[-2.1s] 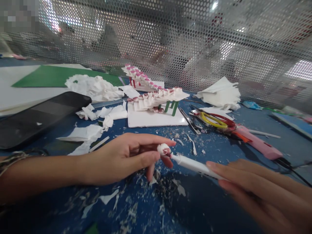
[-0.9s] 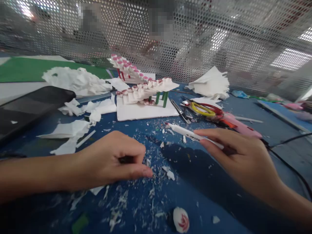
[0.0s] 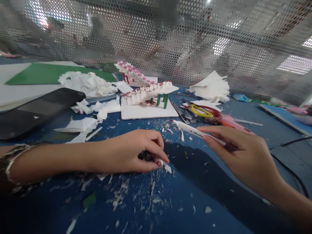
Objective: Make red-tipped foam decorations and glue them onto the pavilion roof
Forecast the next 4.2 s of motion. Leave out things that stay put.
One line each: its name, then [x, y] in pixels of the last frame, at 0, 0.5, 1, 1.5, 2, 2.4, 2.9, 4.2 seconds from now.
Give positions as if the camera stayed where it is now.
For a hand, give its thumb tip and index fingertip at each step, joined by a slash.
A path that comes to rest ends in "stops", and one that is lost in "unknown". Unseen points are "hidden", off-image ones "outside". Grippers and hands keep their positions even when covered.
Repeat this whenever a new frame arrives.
white marker with red tip: [197, 133] [198, 146] [196, 158] [196, 159] [196, 158] [196, 160] [199, 161] [199, 161]
left hand: [159, 165]/[172, 168] [162, 171]/[162, 159] [163, 167]/[160, 163] stops
right hand: [205, 135]/[197, 134] [207, 147]/[197, 146] [203, 158]/[191, 157] [205, 159]/[192, 157] [205, 159]/[190, 157] [210, 164]/[193, 161] [213, 165]/[195, 163] [211, 165]/[193, 161]

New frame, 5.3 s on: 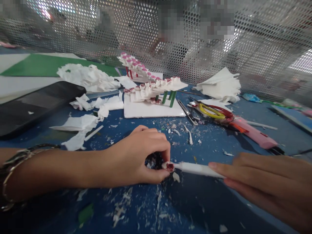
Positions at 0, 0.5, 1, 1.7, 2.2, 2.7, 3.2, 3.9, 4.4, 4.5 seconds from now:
white marker with red tip: [213, 171] [213, 173] [217, 174] [221, 169] [223, 171] [222, 174] [222, 172] [222, 174] stops
small red-tipped white rolled foam flower: [169, 166] [170, 166] [173, 167] stops
left hand: [168, 169]/[164, 168] [169, 169]/[166, 166] [170, 170]/[170, 167] [171, 172]/[166, 169] [172, 171]/[166, 171] [166, 166]/[165, 173] [163, 167]/[164, 174] stops
right hand: [232, 183]/[203, 171] [231, 180]/[205, 173] [239, 176]/[214, 172] [238, 177]/[216, 168] [237, 175]/[212, 169] [237, 175]/[212, 171] [236, 174]/[213, 169] [235, 177]/[212, 173] stops

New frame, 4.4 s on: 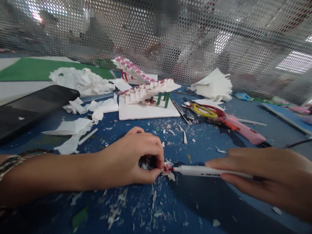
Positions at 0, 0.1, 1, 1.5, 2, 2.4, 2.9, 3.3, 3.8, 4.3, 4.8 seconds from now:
white marker with red tip: [212, 172] [213, 171] [210, 172] [209, 168] [210, 163] [210, 163] [211, 163] [211, 172] [210, 173] [212, 167] [213, 170]
left hand: [156, 167]/[157, 172] [156, 168]/[157, 173] [156, 167]/[158, 172] [157, 166]/[158, 171] [155, 165]/[158, 172] [155, 165]/[157, 172] [155, 164]/[157, 171] [154, 167]/[155, 169] [163, 175]/[163, 171] [163, 172]/[164, 172] [164, 172]/[161, 171]
right hand: [224, 173]/[205, 169] [224, 174]/[205, 171] [225, 173]/[205, 170] [225, 171]/[203, 166] [222, 166]/[201, 163] [219, 164]/[200, 161] [220, 166]/[200, 163] [222, 175]/[203, 172] [222, 172]/[201, 174] [229, 171]/[206, 167] [226, 170]/[205, 168]

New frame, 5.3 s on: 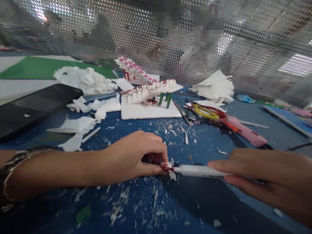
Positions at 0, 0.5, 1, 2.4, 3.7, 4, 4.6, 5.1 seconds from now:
white marker with red tip: [214, 172] [214, 171] [215, 172] [208, 169] [212, 170] [208, 175] [210, 172] [212, 170]
left hand: [165, 171]/[163, 171] [166, 174]/[167, 173] [166, 172]/[169, 172] [161, 167]/[157, 167] [160, 165]/[155, 166] [159, 165]/[155, 165] [159, 164]/[154, 165] [157, 164]/[154, 165]
right hand: [227, 174]/[205, 169] [226, 176]/[206, 171] [228, 176]/[205, 173] [225, 176]/[199, 167] [246, 207]/[205, 176] [242, 197]/[201, 174] [250, 197]/[209, 175] [243, 187]/[209, 175]

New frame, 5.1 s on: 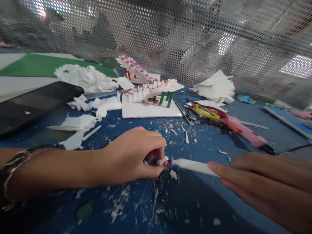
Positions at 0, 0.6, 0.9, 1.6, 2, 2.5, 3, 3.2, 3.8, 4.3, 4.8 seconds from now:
white marker with red tip: [214, 170] [213, 170] [206, 173] [207, 170] [210, 169] [211, 167] [211, 166] [210, 162] [216, 163] stops
small red-tipped white rolled foam flower: [163, 161] [163, 161] [164, 162] [164, 160] [166, 160] [165, 160] [166, 160] [168, 157] stops
left hand: [158, 162]/[155, 164] [159, 162]/[154, 163] [155, 163]/[156, 163] [157, 161]/[159, 162] [157, 161]/[161, 163] [158, 162]/[158, 163] [157, 162]/[161, 162] [160, 163]/[164, 153] [163, 159]/[163, 157] [162, 158]/[163, 156] [164, 155]/[163, 155]
right hand: [245, 187]/[210, 174] [235, 181]/[205, 171] [224, 184]/[199, 175] [219, 177]/[197, 169] [229, 179]/[203, 169] [228, 177]/[203, 169] [230, 172]/[203, 167] [226, 166]/[203, 162] [231, 171]/[208, 164] [227, 170]/[203, 165] [229, 171]/[204, 163]

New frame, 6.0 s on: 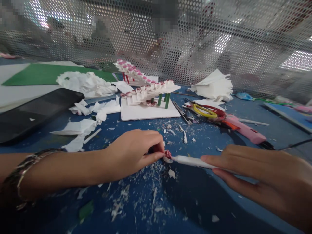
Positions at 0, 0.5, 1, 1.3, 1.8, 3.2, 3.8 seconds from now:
white marker with red tip: [210, 164] [212, 160] [214, 159] [212, 159] [211, 154] [203, 150] [203, 151]
small red-tipped white rolled foam flower: [168, 157] [166, 156] [166, 157] [167, 155] [165, 156] [165, 156] [162, 160]
left hand: [161, 152]/[160, 157] [158, 153]/[158, 158] [155, 154]/[156, 160] [154, 154]/[155, 160] [159, 163]/[160, 150] [161, 168]/[167, 157] [161, 162]/[165, 166]
right hand: [221, 168]/[199, 166] [222, 166]/[202, 161] [225, 170]/[202, 162] [224, 166]/[200, 159] [223, 160]/[203, 157] [207, 154]/[196, 151] [207, 153]/[197, 152]

